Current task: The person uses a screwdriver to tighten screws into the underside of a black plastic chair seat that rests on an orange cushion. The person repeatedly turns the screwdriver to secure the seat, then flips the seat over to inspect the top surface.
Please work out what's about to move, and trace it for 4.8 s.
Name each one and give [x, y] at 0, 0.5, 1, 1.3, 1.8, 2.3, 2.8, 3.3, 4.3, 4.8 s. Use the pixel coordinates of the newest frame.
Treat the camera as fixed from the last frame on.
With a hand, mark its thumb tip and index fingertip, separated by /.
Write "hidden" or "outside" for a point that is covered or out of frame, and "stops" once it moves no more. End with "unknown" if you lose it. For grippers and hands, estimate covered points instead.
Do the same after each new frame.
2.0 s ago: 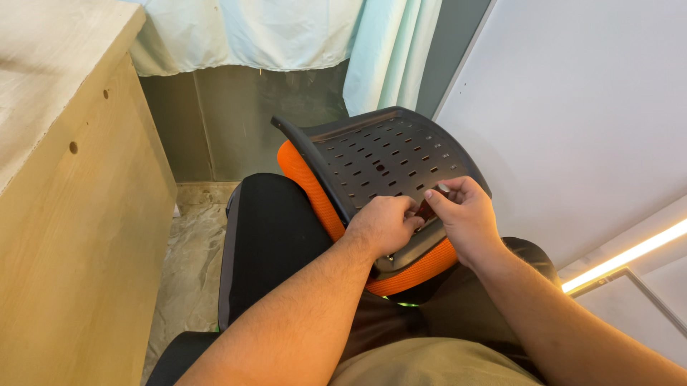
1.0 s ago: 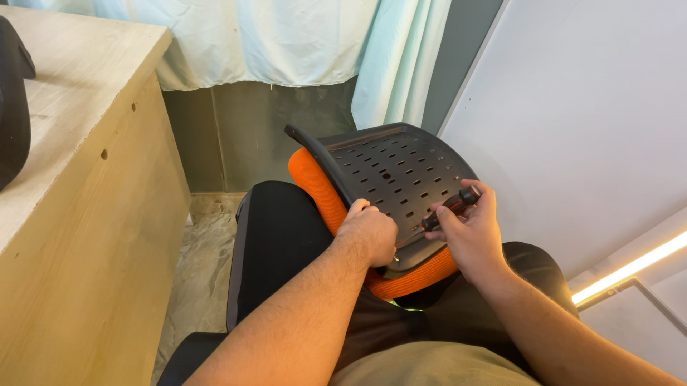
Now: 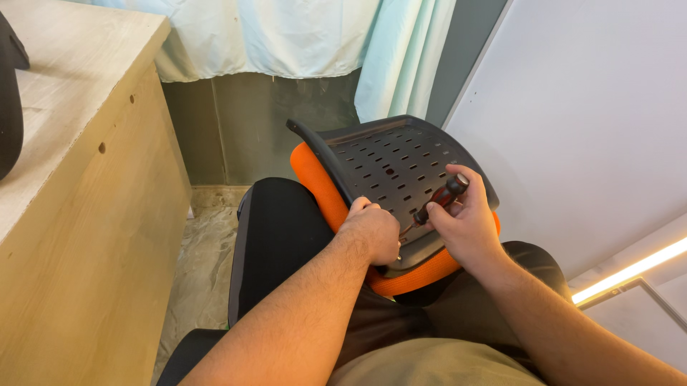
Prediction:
left hand: [396, 245]/[380, 251] [397, 244]/[379, 251] [401, 251]/[384, 251] [404, 253]/[384, 251] [428, 223]/[427, 218] [430, 227]/[425, 218] [427, 222]/[423, 219] [426, 220]/[424, 215] stops
right hand: [431, 204]/[448, 168] [439, 204]/[459, 170] [437, 192]/[439, 166] [438, 193]/[436, 166] [454, 183]/[441, 161] [455, 177]/[445, 164] [458, 175]/[448, 163] [453, 174]/[445, 160] [465, 177]/[452, 163] [465, 178]/[451, 163]

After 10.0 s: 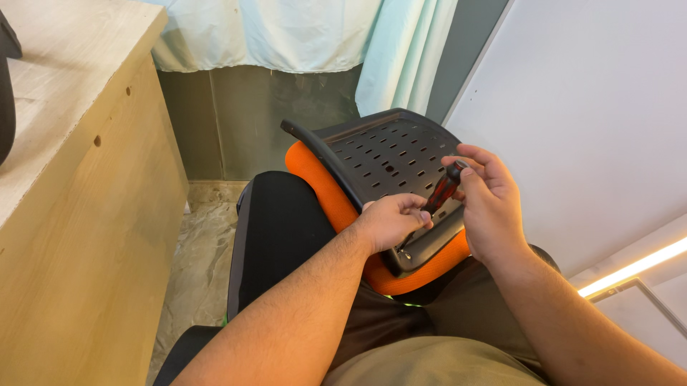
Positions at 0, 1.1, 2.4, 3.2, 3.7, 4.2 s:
left hand: [429, 219]/[428, 210] [428, 215]/[430, 210] [396, 253]/[397, 250] stops
right hand: [468, 170]/[459, 152] [471, 171]/[456, 157] [451, 173]/[447, 154] [465, 172]/[451, 153] [464, 175]/[461, 150] [459, 172]/[454, 155]

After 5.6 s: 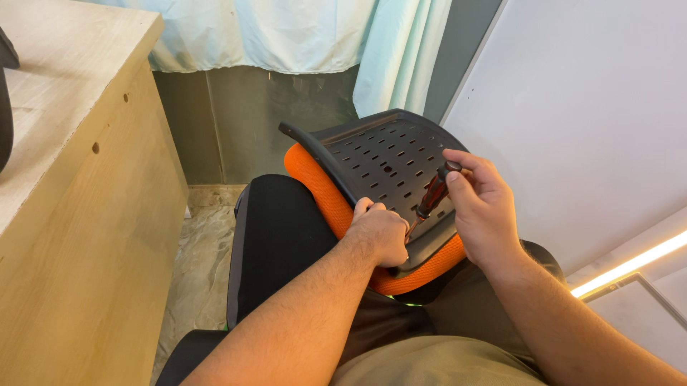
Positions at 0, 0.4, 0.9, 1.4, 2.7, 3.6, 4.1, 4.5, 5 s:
right hand: [452, 173]/[446, 153] [451, 171]/[445, 153] [449, 172]/[446, 154] [453, 169]/[442, 154] [443, 172]/[440, 153] [437, 173]/[434, 155] [454, 169]/[442, 151] [452, 169]/[441, 151] [441, 173]/[440, 154]

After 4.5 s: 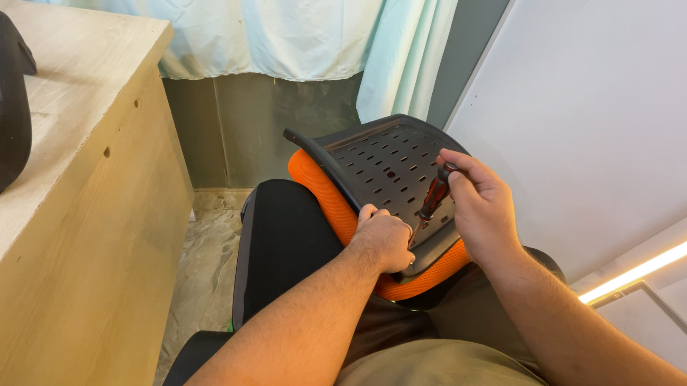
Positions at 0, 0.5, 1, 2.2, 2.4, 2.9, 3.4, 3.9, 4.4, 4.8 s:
right hand: [454, 173]/[442, 155] [442, 177]/[442, 158] [460, 177]/[449, 156] [449, 176]/[448, 156] [453, 176]/[445, 154] [463, 177]/[453, 154] [453, 174]/[450, 155] [455, 174]/[453, 153] [461, 176]/[455, 152] [452, 182]/[461, 150]

